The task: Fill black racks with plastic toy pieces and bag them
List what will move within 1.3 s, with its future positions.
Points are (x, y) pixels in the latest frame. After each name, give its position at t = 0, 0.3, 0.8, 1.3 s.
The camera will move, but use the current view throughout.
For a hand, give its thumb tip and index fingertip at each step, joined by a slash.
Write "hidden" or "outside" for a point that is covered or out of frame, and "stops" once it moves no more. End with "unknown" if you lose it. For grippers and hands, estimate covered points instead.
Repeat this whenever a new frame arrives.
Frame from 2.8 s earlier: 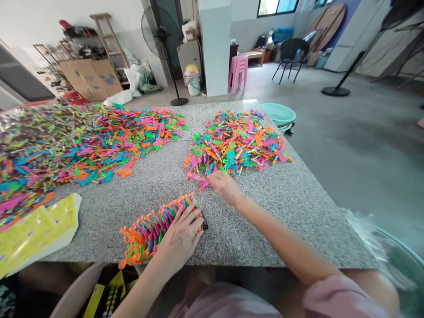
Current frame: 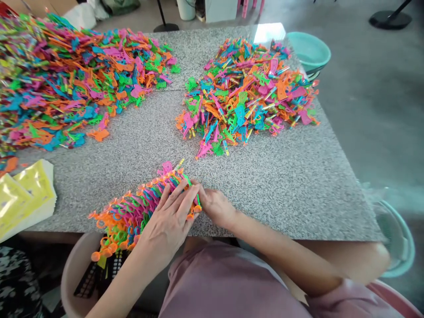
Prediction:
black rack full of toy pieces: (146, 215) (139, 227) (138, 225) (149, 215)
pink plastic toy gun: (169, 169) (169, 169) (186, 155) (217, 187)
left hand: (193, 211)/(200, 189) (186, 221)/(196, 204) (191, 222)/(197, 211) (192, 220)/(200, 210)
right hand: (199, 204)/(190, 181) (203, 209)/(188, 186) (192, 169)/(186, 162) (204, 190)/(203, 187)

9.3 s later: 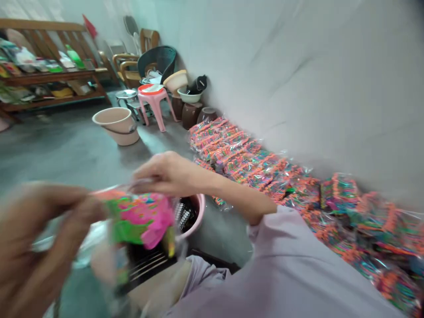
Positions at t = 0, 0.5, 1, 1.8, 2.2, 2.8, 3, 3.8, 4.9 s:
black rack with yellow label: hidden hidden hidden (148, 198) outside hidden hidden hidden hidden

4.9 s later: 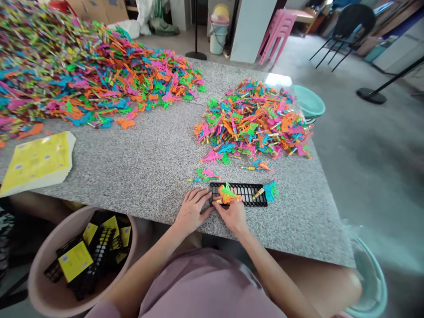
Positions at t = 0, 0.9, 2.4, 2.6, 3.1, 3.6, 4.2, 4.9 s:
black rack with yellow label: (238, 194) (238, 193) (238, 199) (238, 200) (237, 202) (237, 198) (244, 199) (248, 198)
orange and green plastic toy gun: (227, 194) (214, 195) (208, 204) (208, 205) (209, 206) (208, 203) (224, 193) (228, 198)
blue and green plastic toy gun: (268, 191) (268, 191) (268, 191) (268, 191) (268, 191) (268, 191) (285, 196) (272, 197)
pink and green plastic toy gun: (203, 175) (203, 175) (223, 181) (217, 182) (227, 181) (212, 189) (230, 182) (230, 186)
left hand: (212, 209)/(214, 196) (217, 204)/(217, 205) (211, 213)/(212, 213) (211, 213)/(212, 214) (211, 214)/(213, 214) (211, 213)/(213, 214) (220, 204)/(224, 189) (232, 209)/(236, 191)
right hand: (214, 202)/(215, 202) (224, 201)/(221, 186) (213, 190)/(213, 188) (210, 192)/(209, 187) (209, 191)/(213, 186) (209, 193)/(203, 184) (265, 205)/(266, 209) (256, 206)/(258, 207)

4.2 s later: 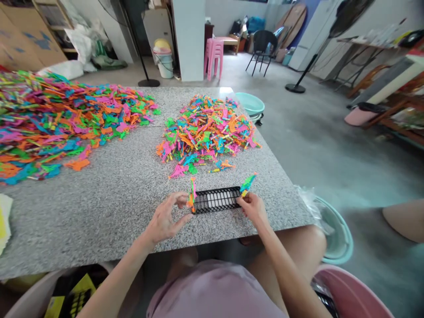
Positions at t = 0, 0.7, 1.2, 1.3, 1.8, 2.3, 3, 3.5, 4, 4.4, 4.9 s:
orange and green plastic toy gun: (190, 201) (196, 204) (198, 206) (198, 206) hidden hidden hidden hidden hidden hidden hidden
blue and green plastic toy gun: (247, 185) (237, 189) (237, 190) (238, 189) (209, 205) (207, 203) (202, 199) stops
blue and orange plastic toy gun: (221, 166) (221, 166) (221, 166) (221, 166) (221, 166) (221, 166) (224, 163) (228, 167) (239, 164) (216, 182) (220, 184)
left hand: (190, 212)/(189, 197) (201, 212)/(202, 194) (204, 209)/(208, 196) (205, 210)/(208, 199) (200, 214)/(208, 201) (201, 214)/(205, 196) (202, 210)/(207, 203) (199, 210)/(204, 204) stops
right hand: (234, 198)/(237, 201) (227, 202)/(230, 202) (227, 202)/(230, 203) (227, 202)/(229, 202) (204, 215)/(202, 212) (203, 214)/(204, 211) (210, 182)/(208, 177) (236, 175)/(236, 171) (233, 176)/(234, 172) (207, 191)/(208, 193) (208, 192)/(210, 188)

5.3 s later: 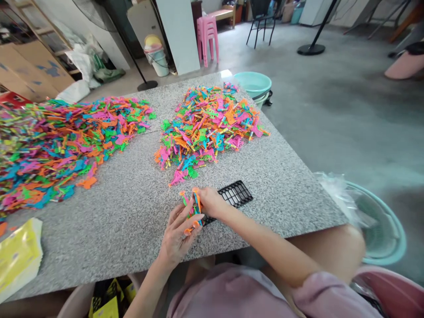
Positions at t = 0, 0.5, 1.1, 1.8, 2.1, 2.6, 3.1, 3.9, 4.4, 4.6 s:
black rack with yellow label: (223, 202) (220, 206) (205, 208) (205, 210) (207, 210) (207, 209) (204, 208) stops
pink plastic toy gun: (178, 177) (178, 177) (173, 185) (216, 191) (208, 201) (193, 218) (186, 217) (182, 218) (182, 216) (179, 215)
blue plastic toy gun: hidden (186, 172) (186, 172) (186, 172) (186, 172) (186, 172) (188, 173) (191, 168) (181, 207) (179, 212)
left hand: (197, 225)/(202, 217) (196, 226)/(202, 219) (183, 232)/(191, 226) (184, 231)/(190, 224) (184, 232)/(189, 223) (189, 231)/(192, 219) (187, 229)/(191, 222) (181, 232)/(187, 224) (182, 231)/(188, 227) (183, 229)/(187, 223)
right hand: (196, 204)/(193, 199) (192, 206)/(187, 204) (178, 185)/(175, 184) (212, 203)/(216, 198) (200, 218)/(207, 204) (201, 225)/(193, 215) (200, 188)/(197, 179) (195, 179)/(193, 176) (188, 210)/(182, 206) (187, 210)/(178, 205)

